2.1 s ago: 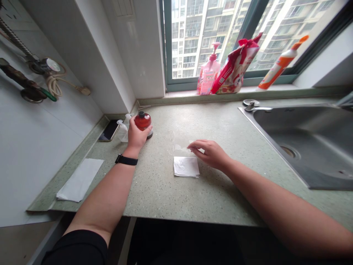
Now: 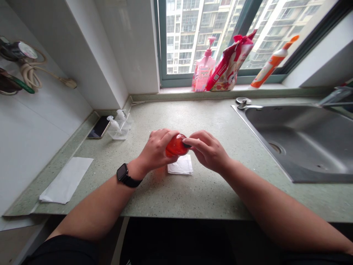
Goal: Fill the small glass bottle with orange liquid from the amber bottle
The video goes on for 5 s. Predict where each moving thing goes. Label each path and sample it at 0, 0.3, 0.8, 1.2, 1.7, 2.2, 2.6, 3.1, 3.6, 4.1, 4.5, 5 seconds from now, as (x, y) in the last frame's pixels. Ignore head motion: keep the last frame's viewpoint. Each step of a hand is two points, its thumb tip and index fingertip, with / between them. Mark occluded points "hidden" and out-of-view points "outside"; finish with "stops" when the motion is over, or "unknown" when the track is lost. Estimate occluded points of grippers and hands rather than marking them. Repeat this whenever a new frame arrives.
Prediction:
amber bottle: (175, 146) (174, 145) (175, 145) (174, 145) (172, 143) (172, 142) (162, 130) (181, 125) (202, 126) stops
small black bottle cap: (187, 144) (188, 142) (188, 142) (187, 141) (186, 141) (196, 137) (212, 122) (210, 128) (213, 129) (215, 130) stops
left hand: (177, 153)/(180, 136) (175, 153)/(178, 134) (175, 153)/(178, 135) (174, 152)/(177, 134) (172, 151)/(176, 133) (172, 148)/(174, 132) (170, 140)/(160, 119) (191, 131)/(181, 112) (210, 130)/(200, 114) (190, 123)/(181, 103) (98, 112)/(93, 107) (125, 129)/(107, 124)
right hand: (191, 146)/(180, 142) (186, 147)/(188, 130) (189, 144)/(189, 138) (188, 146)/(188, 142) (187, 145)/(185, 141) (195, 140)/(191, 136) (207, 126)/(207, 123) (209, 131)/(207, 128) (213, 133)/(210, 130) (213, 131)/(213, 123) (217, 122)/(217, 110) (217, 125)/(222, 104)

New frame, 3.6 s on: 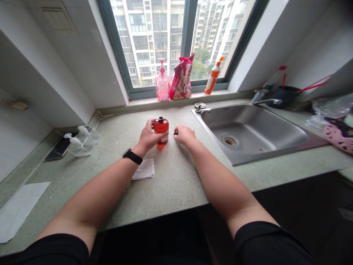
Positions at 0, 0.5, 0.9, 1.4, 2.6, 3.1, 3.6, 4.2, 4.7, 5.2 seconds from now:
small clear glass bottle: (78, 149) (78, 149) (78, 149) (77, 150) (131, 155) (130, 157) (129, 154) (123, 152) stops
white pump dispenser top: (71, 139) (71, 139) (71, 139) (70, 140) (139, 150) (142, 152) (140, 149) (140, 142) stops
left hand: (168, 134)/(158, 122) (145, 131)/(135, 114) (50, 131)/(45, 127) (88, 144)/(69, 142) (134, 159)/(135, 144) (136, 161)/(138, 146) (137, 160)/(134, 144) (137, 160)/(128, 142) stops
right hand: (176, 136)/(174, 134) (175, 135)/(175, 128) (171, 126)/(171, 117) (169, 129)/(167, 112) (139, 153)/(143, 151) (140, 154)/(146, 154) (139, 155)/(141, 143) (140, 149)/(145, 130) stops

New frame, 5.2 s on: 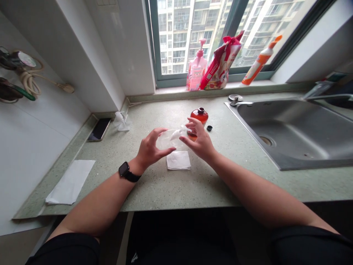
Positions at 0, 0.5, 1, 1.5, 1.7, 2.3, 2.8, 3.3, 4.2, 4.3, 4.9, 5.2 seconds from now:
small clear glass bottle: (165, 140) (164, 139) (167, 141) (164, 139) (163, 138) (161, 136) (160, 135) stops
white pump dispenser top: (180, 132) (179, 130) (183, 136) (188, 133) (189, 133) (196, 133) (233, 111) (227, 130) hidden hidden hidden hidden
left hand: (176, 150)/(168, 131) (175, 148)/(167, 131) (177, 151)/(171, 133) (171, 146)/(165, 129) (170, 146)/(165, 128) (168, 144)/(161, 126) (166, 143)/(158, 124) stops
right hand: (179, 139)/(185, 120) (177, 137)/(183, 125) (176, 142)/(178, 135) (186, 137)/(184, 129) (186, 137)/(183, 133) (192, 135)/(190, 132) (229, 118)/(230, 115) (225, 135)/(224, 133) (201, 125)/(206, 111) (197, 130)/(203, 114) (199, 131)/(201, 115) (198, 131)/(199, 115)

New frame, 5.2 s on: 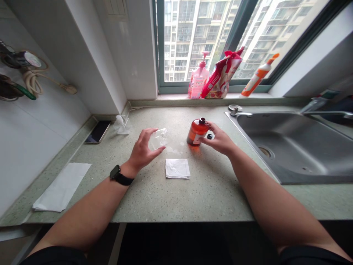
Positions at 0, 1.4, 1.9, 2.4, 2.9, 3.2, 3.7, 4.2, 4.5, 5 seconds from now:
small clear glass bottle: (158, 139) (172, 134) (171, 137) (172, 141) (172, 142) stops
left hand: (164, 148)/(159, 131) (174, 142)/(166, 124) (174, 144)/(166, 129) (179, 149)/(171, 131) (179, 150)/(172, 132) (181, 151)/(173, 133) stops
right hand: (198, 139)/(200, 123) (191, 141)/(194, 127) (191, 140)/(196, 126) (194, 139)/(197, 123) (196, 138)/(196, 126) stops

